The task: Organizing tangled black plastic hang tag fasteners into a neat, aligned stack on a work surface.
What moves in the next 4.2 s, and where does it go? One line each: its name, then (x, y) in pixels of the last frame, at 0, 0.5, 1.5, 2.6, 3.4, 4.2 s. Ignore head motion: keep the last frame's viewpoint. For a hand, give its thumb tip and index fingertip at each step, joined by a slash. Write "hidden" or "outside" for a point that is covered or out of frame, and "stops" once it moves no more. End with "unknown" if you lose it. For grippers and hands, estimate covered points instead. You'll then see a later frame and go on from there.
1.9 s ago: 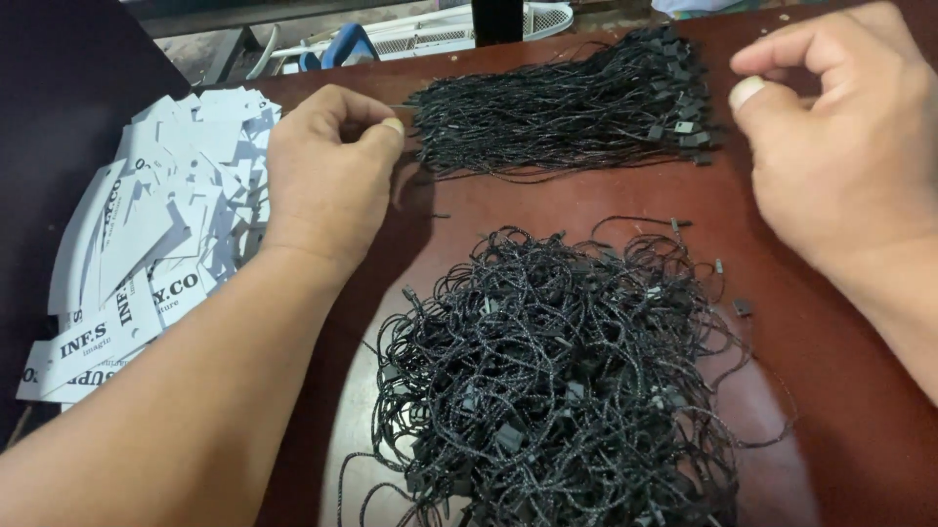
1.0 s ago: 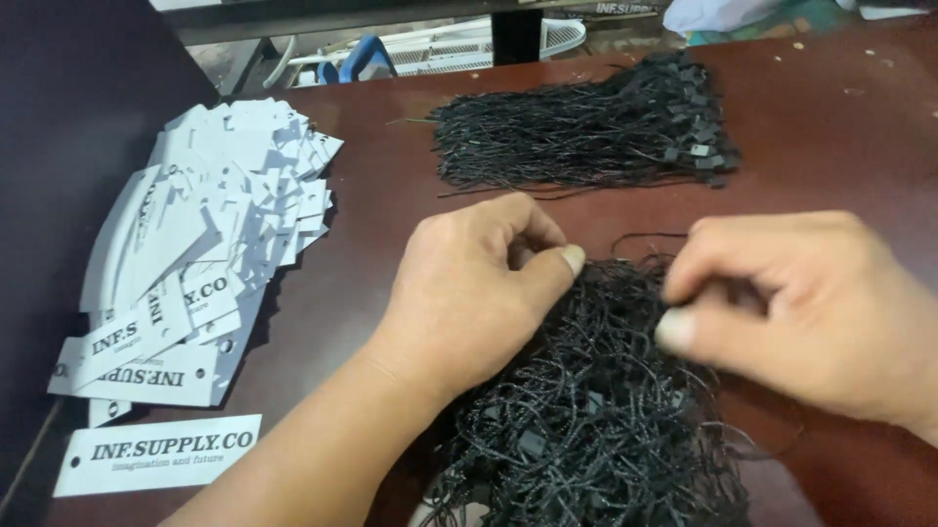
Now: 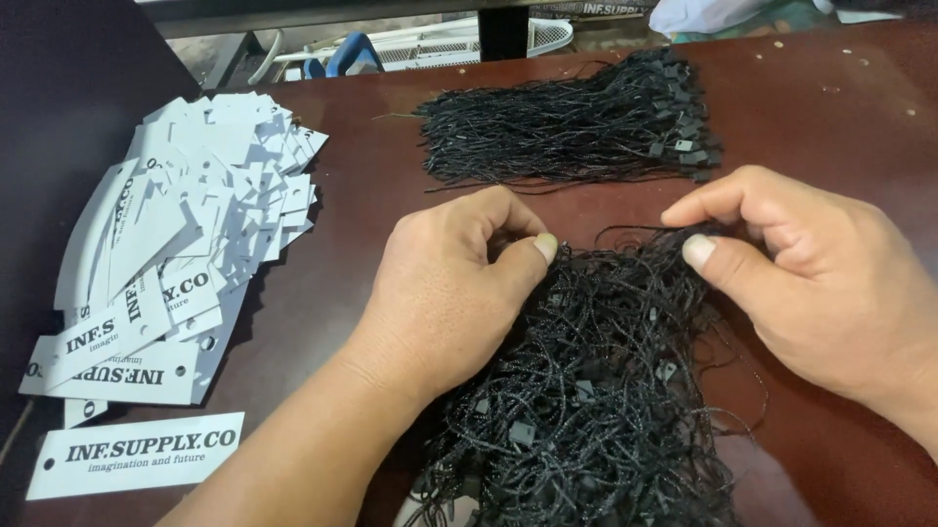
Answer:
tangled pile of black tag fasteners: (575, 389) (577, 391) (576, 392) (602, 417) (606, 413) (554, 395)
black hang tag fastener: (689, 249) (684, 255) (691, 228) (650, 237) (697, 228) (641, 198)
left hand: (540, 243)/(541, 266) (543, 249)/(543, 266) (541, 250)/(540, 268) (637, 240)/(644, 281) (584, 294)/(639, 296) (591, 205)/(551, 244)
right hand: (699, 247)/(681, 232) (697, 251)/(676, 232) (715, 203)/(697, 185) (701, 261)/(671, 196) (751, 200)/(700, 167) (700, 194)/(681, 189)

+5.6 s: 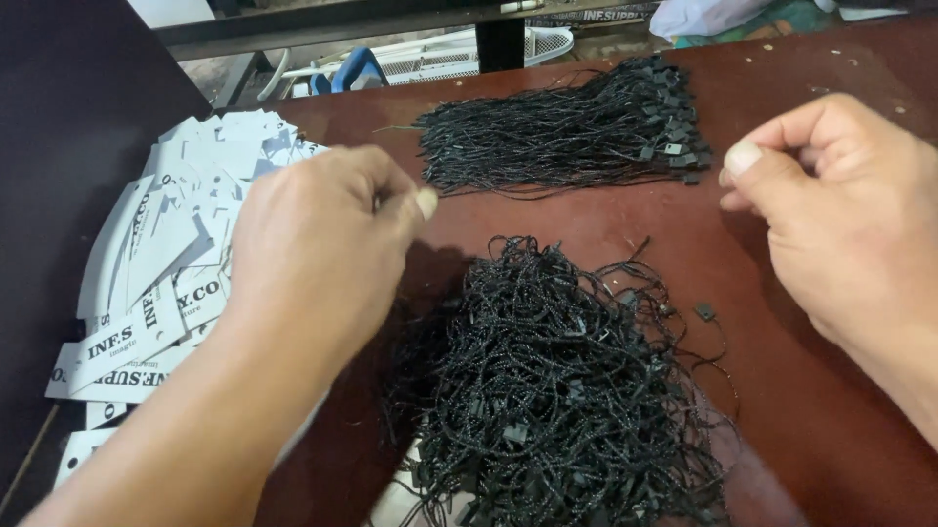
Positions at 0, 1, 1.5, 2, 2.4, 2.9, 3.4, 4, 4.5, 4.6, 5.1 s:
tangled pile of black tag fasteners: (554, 392) (554, 392) (554, 392) (571, 391) (572, 393) (573, 393) (549, 406) stops
black hang tag fastener: (579, 187) (564, 156) hidden hidden hidden hidden hidden hidden hidden hidden hidden
black hang tag fastener: hidden hidden hidden hidden hidden (713, 332) (686, 202) (660, 160) (621, 172) (607, 147) (610, 177)
left hand: (426, 190)/(417, 229) (428, 167)/(429, 173) (400, 146)/(408, 153) (525, 218)/(537, 234) (527, 224)/(540, 242) (536, 220)/(545, 234) (698, 220)/(693, 178) (548, 210)/(571, 191) (520, 119)/(525, 174) (505, 81)/(507, 145) (621, 90)/(615, 137)
right hand: (742, 145)/(746, 152) (699, 125)/(695, 121) (741, 117)/(724, 93) (688, 320)/(668, 297) (697, 303)/(685, 288) (730, 238)/(732, 255) (670, 90)/(663, 82) (785, 105)/(773, 99) (641, 224)/(617, 125) (594, 221)/(586, 186) (592, 212)/(547, 156)

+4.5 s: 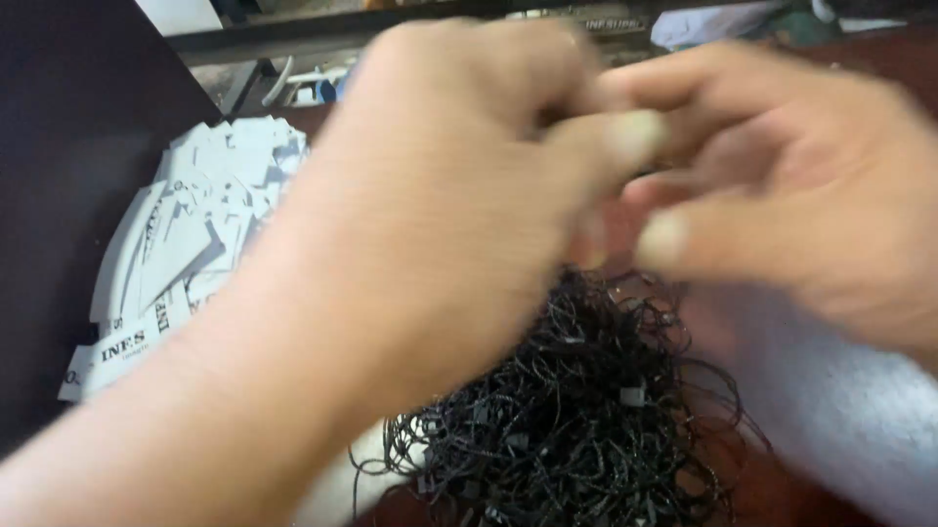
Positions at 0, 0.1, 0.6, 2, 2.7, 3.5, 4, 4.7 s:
tangled pile of black tag fasteners: (545, 410) (545, 410) (545, 410) (545, 410) (545, 410) (545, 410) (539, 376) (584, 395)
black hang tag fastener: (623, 183) (610, 159) (612, 187) (561, 179) (565, 169) hidden hidden hidden
left hand: (525, 131)/(530, 184) (511, 95)/(513, 156) (623, 103)/(618, 149) (433, 187)/(431, 201) (421, 176)/(424, 189) (698, 402)/(645, 394) (628, 445)/(645, 414) (604, 270)/(599, 302)
right hand: (642, 233)/(619, 137) (596, 230)/(589, 196) (594, 221)/(551, 166) (686, 155)/(682, 145) (714, 144)/(706, 134) (746, 116)/(753, 98) (737, 131)/(739, 113) (666, 223)/(649, 201)

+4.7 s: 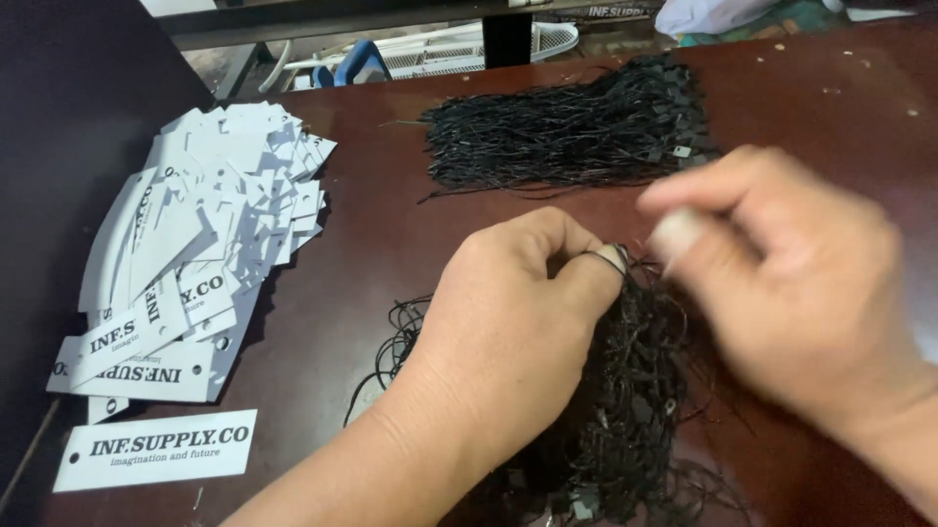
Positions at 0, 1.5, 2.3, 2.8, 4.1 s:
tangled pile of black tag fasteners: (586, 398) (597, 427) (597, 429) (597, 429) (592, 398)
black hang tag fastener: (623, 263) (689, 270) (691, 212) (731, 251) (695, 230)
left hand: (606, 269)/(602, 301) (719, 251)/(686, 180) (738, 233)/(691, 212) (714, 356)/(710, 376) (529, 338)/(544, 338)
right hand: (671, 220)/(653, 197) (660, 211)/(661, 195) (696, 150)/(697, 135) (761, 147)/(774, 135) (850, 132)/(864, 106)

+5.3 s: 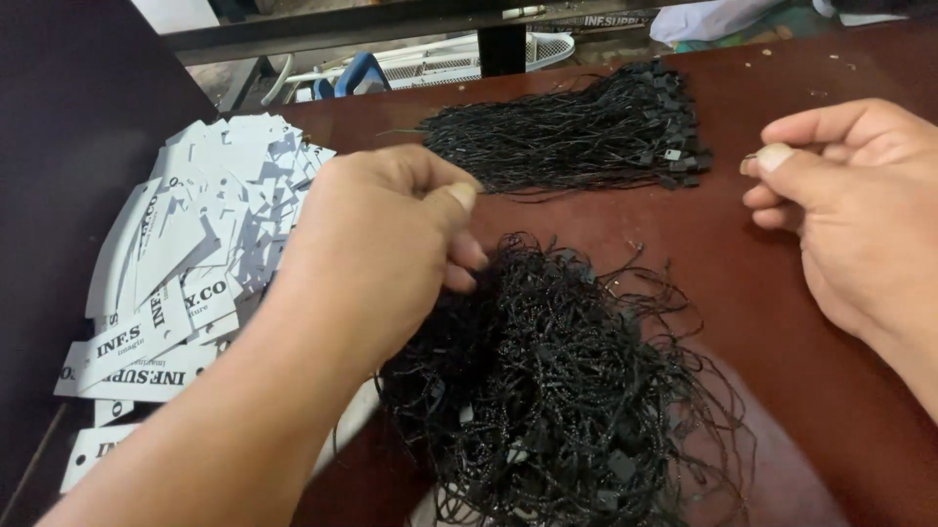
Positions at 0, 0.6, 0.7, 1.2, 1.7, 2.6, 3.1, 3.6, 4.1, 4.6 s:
tangled pile of black tag fasteners: (550, 388) (550, 388) (550, 388) (550, 388) (550, 388) (550, 388) (548, 345) (552, 352) (563, 354) (580, 359)
black hang tag fastener: (613, 181) (573, 163) (571, 163) (565, 167) hidden hidden hidden hidden hidden hidden
left hand: (469, 185)/(489, 213) (435, 171)/(437, 181) (431, 172)/(437, 182) (426, 179)/(436, 186) (426, 188)/(431, 200) (438, 213)/(439, 227) (494, 296)/(479, 294) (496, 308)/(497, 303) (498, 253)/(475, 276) (546, 278)/(555, 271)
right hand: (766, 146)/(778, 131) (712, 131)/(713, 132) (710, 134)/(710, 136) (695, 139)/(696, 133) (725, 107)/(711, 111) (630, 246)/(634, 250) (630, 306)/(624, 312) (627, 306)/(627, 312) (635, 293)/(630, 293) (640, 237)/(627, 217)

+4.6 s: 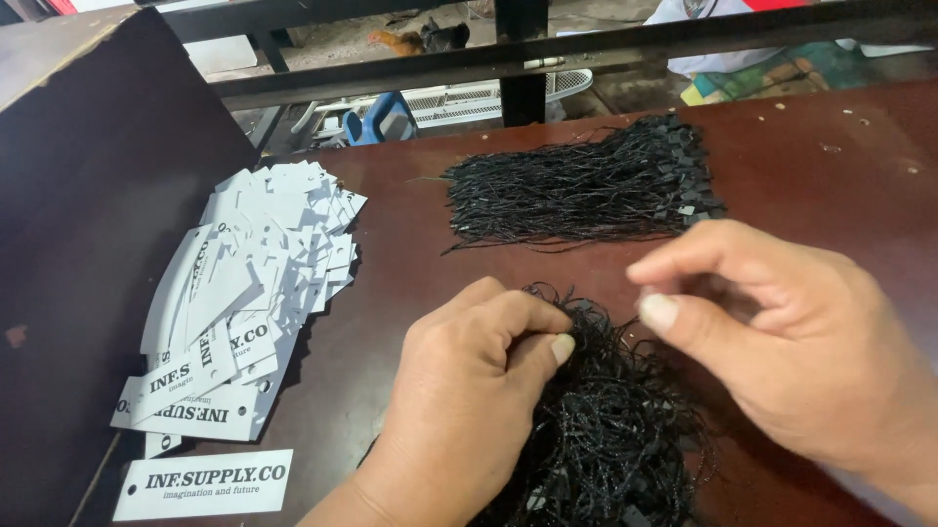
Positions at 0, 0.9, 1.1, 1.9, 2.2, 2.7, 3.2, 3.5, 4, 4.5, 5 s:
tangled pile of black tag fasteners: (594, 422) (593, 438) (605, 433) (604, 433) (608, 432) (598, 412) (623, 445) (621, 441) (608, 426) (612, 441) (612, 441)
black hang tag fastener: hidden (581, 349) (591, 340) (608, 351) (614, 346) (613, 324) (621, 341) (617, 327) (639, 307) (711, 240) (598, 227)
left hand: (562, 343)/(570, 336) (573, 345)/(567, 327) (569, 347)/(576, 338) (594, 352)/(582, 362) (591, 351)/(573, 371) (513, 318)/(523, 331) (656, 364)/(657, 306) (610, 336)/(620, 338) (533, 336)/(548, 284) (623, 306)/(624, 348) (446, 240)/(459, 264)
right hand: (651, 307)/(639, 286) (590, 346)/(591, 356) (604, 341)/(599, 353) (605, 345)/(594, 347) (609, 336)/(606, 346) (669, 304)/(645, 281) (644, 335)/(638, 327) (655, 320)/(641, 306) (684, 282)/(671, 275) (805, 168)/(807, 145) (749, 195)/(746, 181)

